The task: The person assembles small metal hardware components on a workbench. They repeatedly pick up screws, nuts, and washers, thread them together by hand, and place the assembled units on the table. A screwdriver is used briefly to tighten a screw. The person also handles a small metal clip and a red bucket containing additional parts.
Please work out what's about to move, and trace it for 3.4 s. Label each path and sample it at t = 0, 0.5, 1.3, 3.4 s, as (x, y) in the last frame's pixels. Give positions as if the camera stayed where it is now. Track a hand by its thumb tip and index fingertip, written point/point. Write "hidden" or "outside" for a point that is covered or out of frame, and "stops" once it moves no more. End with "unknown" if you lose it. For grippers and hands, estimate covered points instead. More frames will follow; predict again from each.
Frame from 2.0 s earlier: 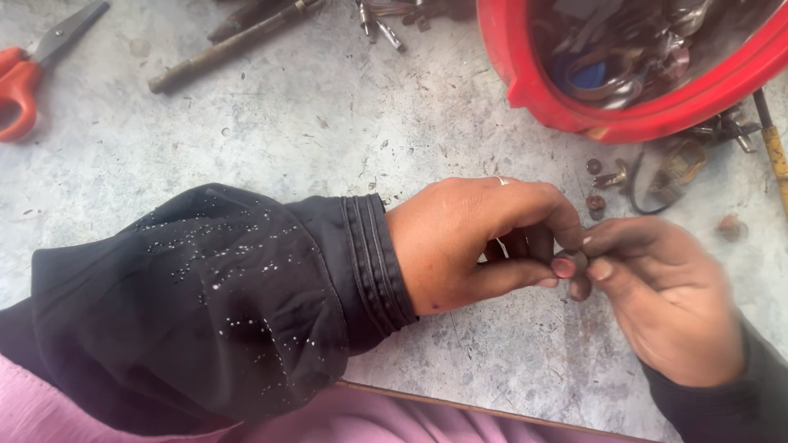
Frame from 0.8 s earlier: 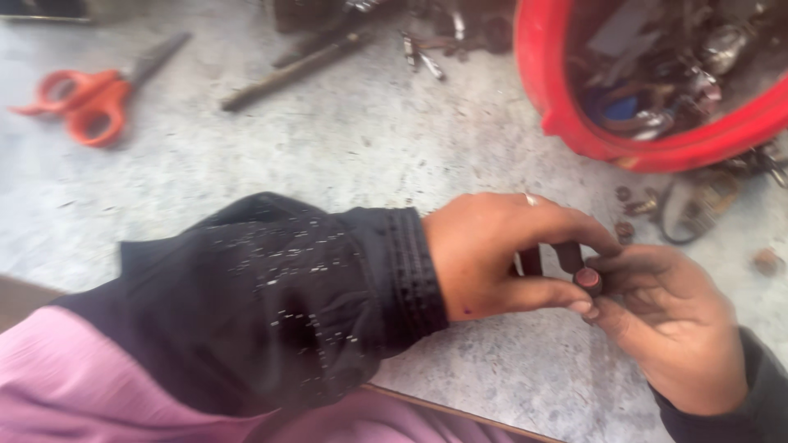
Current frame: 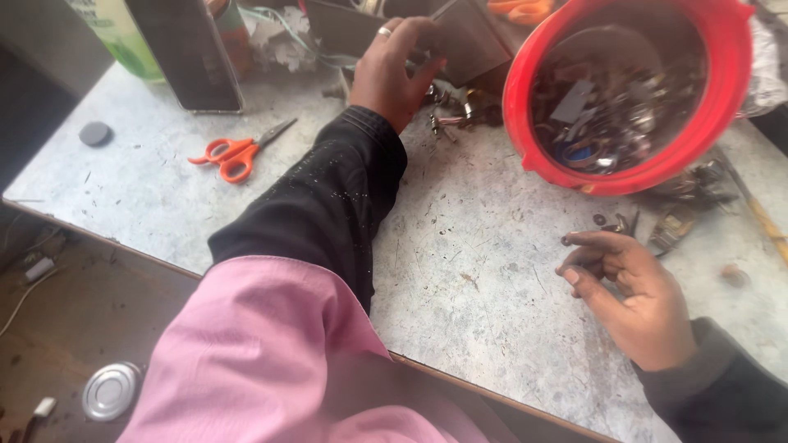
small round metal screw assembly: (587, 268) (583, 252) (580, 255) (561, 267)
left hand: (445, 53)/(438, 22) (464, 65)/(458, 28) (468, 65)/(474, 36) outside
right hand: (573, 283)/(574, 242) (581, 270)/(580, 239) (572, 272)/(570, 243) (553, 283)/(548, 253)

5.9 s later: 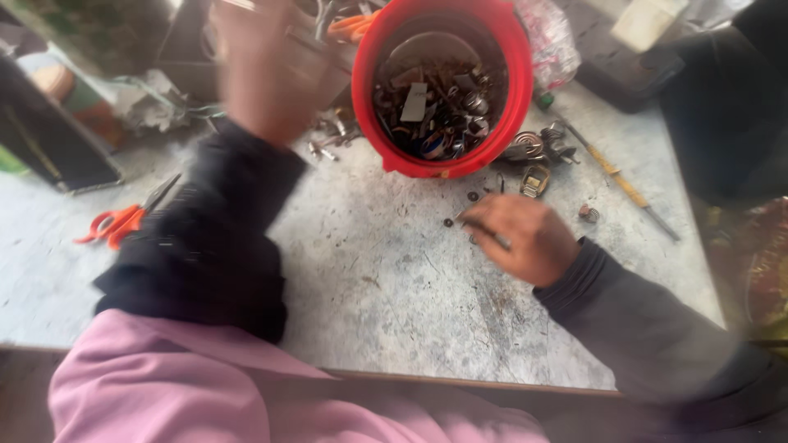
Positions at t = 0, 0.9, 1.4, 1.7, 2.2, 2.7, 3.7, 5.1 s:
small round metal screw assembly: (470, 223) (459, 220) (478, 195) (472, 197) (483, 192) (478, 226) (512, 224) (521, 218)
left hand: (338, 29)/outside (418, 86)/(429, 78) (436, 178)/(441, 170) (407, 92)/(410, 80) (421, 104)/(419, 92) (469, 228)/(478, 213) (497, 219)/(500, 206) (500, 233)/(508, 200)
right hand: (468, 231)/(465, 217) (462, 230)/(457, 214) (478, 202)/(479, 181) (479, 211)/(478, 198) (487, 213)/(485, 201) (485, 237)/(481, 201) (520, 241)/(512, 197) (543, 230)/(548, 206)

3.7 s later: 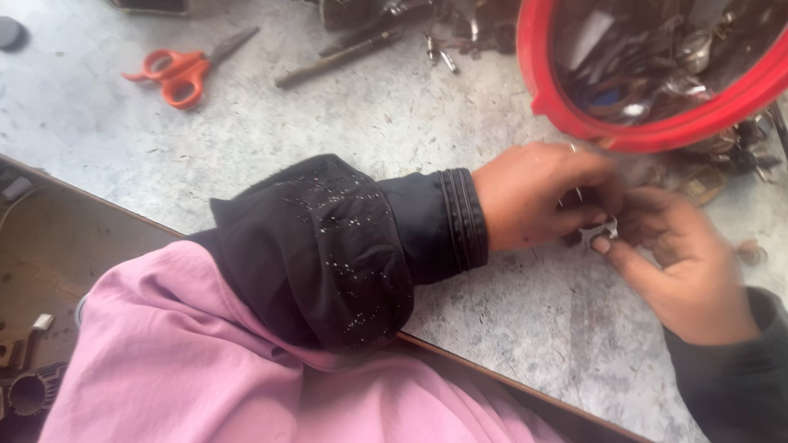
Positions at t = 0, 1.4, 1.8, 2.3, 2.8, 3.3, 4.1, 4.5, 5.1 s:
small round metal screw assembly: (608, 228) (640, 230) (650, 235) (652, 245) (646, 227) (646, 233) (632, 233) stops
left hand: (598, 218)/(610, 204) (609, 240)/(644, 207) (621, 233)/(643, 216) (619, 232)/(643, 221) (626, 235)/(636, 212) (618, 240)/(634, 221) (620, 246)/(618, 217) (617, 240)/(622, 229) (607, 233)/(629, 212)
right hand: (605, 247)/(619, 195) (656, 252)/(679, 228) (681, 251)/(688, 240) (688, 241)/(657, 231) (641, 242)/(669, 217) (665, 241)/(653, 226) (650, 246)/(651, 236) (661, 239)/(654, 235) (637, 249)/(650, 227)

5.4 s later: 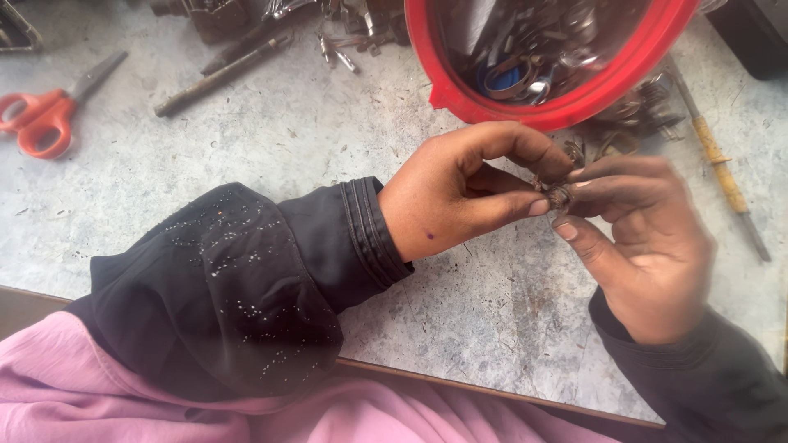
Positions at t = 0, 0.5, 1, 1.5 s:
small round metal screw assembly: (558, 197) (544, 204) (550, 196) (547, 172)
small flat metal clip: (540, 185) (523, 189) (506, 193) (491, 196)
left hand: (538, 203)/(565, 159) (524, 211)/(546, 192) (534, 233)/(556, 168) outside
right hand: (564, 227)/(584, 194) (546, 232)/(571, 187) (556, 216)/(573, 191) (552, 216)/(561, 174)

